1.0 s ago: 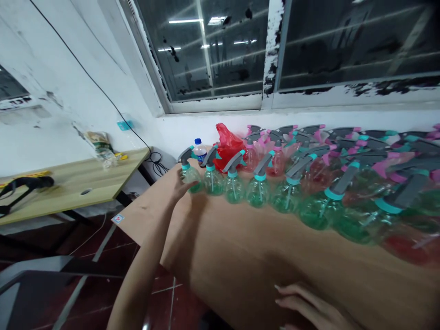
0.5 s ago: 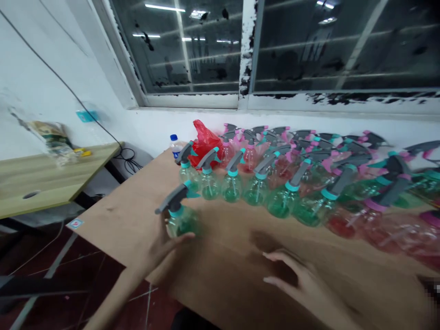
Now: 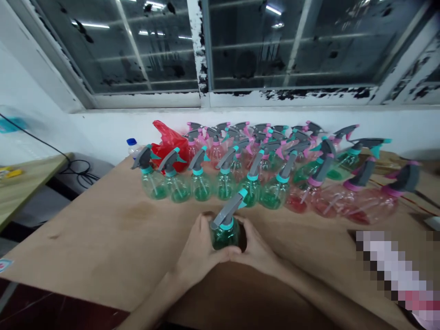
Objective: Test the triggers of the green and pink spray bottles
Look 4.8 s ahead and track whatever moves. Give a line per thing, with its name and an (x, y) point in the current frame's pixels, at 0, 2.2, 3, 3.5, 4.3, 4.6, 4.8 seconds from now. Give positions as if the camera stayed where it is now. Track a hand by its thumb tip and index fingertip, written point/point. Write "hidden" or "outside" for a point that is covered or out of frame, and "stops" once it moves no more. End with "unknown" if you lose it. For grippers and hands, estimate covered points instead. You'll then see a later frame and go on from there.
green spray bottle with grey and teal trigger: (225, 231) (240, 217) (237, 222) stops
left hand: (237, 248)/(225, 217) (247, 208)/(256, 193) (245, 215)/(258, 204) (243, 218)/(259, 206) (247, 215)/(259, 209) (247, 215)/(257, 212) (246, 214)/(253, 211)
right hand: (226, 258)/(231, 218) (327, 253)/(331, 237) (251, 236)/(242, 222) stops

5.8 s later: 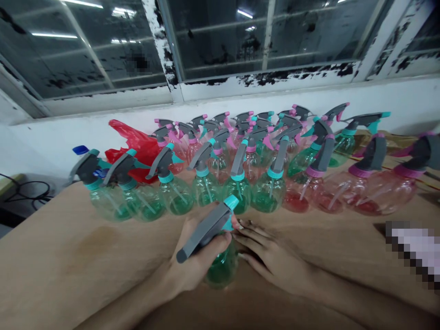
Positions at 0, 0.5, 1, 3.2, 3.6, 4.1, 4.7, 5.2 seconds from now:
green spray bottle with grey and teal trigger: (218, 252) (222, 251) (222, 252) (219, 249) (221, 249) (220, 251) (188, 271) (44, 256)
left hand: (228, 235)/(239, 229) (230, 238)/(249, 219) (230, 241)/(253, 209) (227, 229)/(233, 226) (240, 235)/(243, 209) (238, 256)/(230, 203) (183, 286)/(188, 247) (22, 259)/(33, 246)
right hand: (245, 257)/(233, 239) (244, 256)/(233, 238) (244, 256)/(231, 235) (245, 256)/(232, 237) (246, 256)/(234, 238) (246, 256)/(234, 237) (239, 264)/(230, 243) (125, 241)/(129, 233)

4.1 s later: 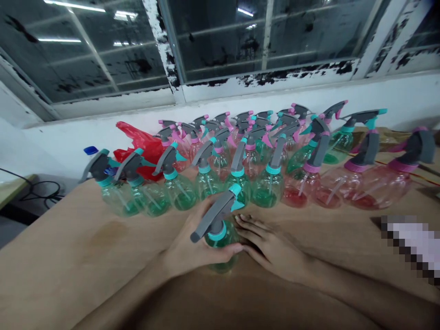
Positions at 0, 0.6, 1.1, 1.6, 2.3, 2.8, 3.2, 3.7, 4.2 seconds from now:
green spray bottle with grey and teal trigger: (221, 240) (193, 256) (66, 244) (81, 213) (88, 212) (86, 201) stops
green spray bottle with grey and teal trigger: (115, 193) (115, 193) (115, 193) (115, 193) (108, 210) (97, 252) (145, 283) (216, 280) (220, 277)
left hand: (237, 243)/(229, 196) (187, 268)/(191, 235) (44, 247)/(53, 237) (63, 209)/(73, 197) (72, 205)/(79, 194) unknown
right hand: (245, 246)/(234, 230) (239, 254)/(231, 235) (135, 229)/(138, 223) (68, 190)/(78, 173) (68, 202)/(85, 195) (24, 259)/(50, 249) (79, 305)/(106, 281) (204, 323)/(195, 278) (250, 210)/(246, 212)

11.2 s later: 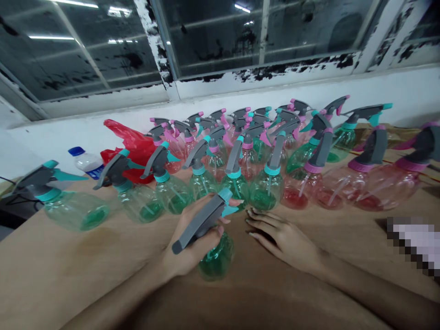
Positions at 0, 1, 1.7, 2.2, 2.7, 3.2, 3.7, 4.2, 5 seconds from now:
left hand: (223, 230)/(243, 206) (218, 227)/(232, 224) (221, 223)/(230, 222) (219, 226)/(232, 216) (220, 227)/(229, 222) (220, 225)/(228, 222) (220, 225)/(231, 223) (219, 226)/(228, 223) (221, 222)/(234, 211)

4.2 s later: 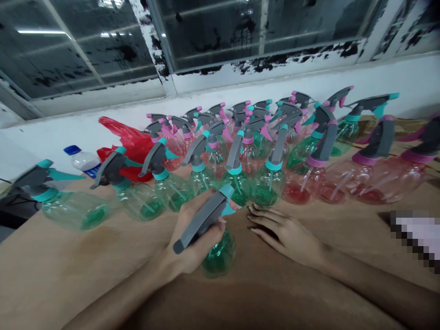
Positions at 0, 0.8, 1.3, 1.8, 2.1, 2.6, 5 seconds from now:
green spray bottle with grey and teal trigger: (217, 243) (216, 244) (216, 245) (216, 244) (217, 245) hidden (88, 213)
green spray bottle with grey and teal trigger: (135, 197) (135, 197) (135, 197) (135, 197) (135, 197) (135, 197) (114, 235)
left hand: (220, 225)/(229, 221) (222, 220)/(235, 208) (221, 221)/(235, 210) (221, 223)/(228, 219) (229, 218)/(238, 208) unknown
right hand: (258, 232)/(247, 221) (257, 232)/(248, 222) (258, 232)/(247, 223) (257, 233)/(248, 222) (258, 233)/(248, 222) (257, 233)/(248, 222) (68, 234)/(88, 219)

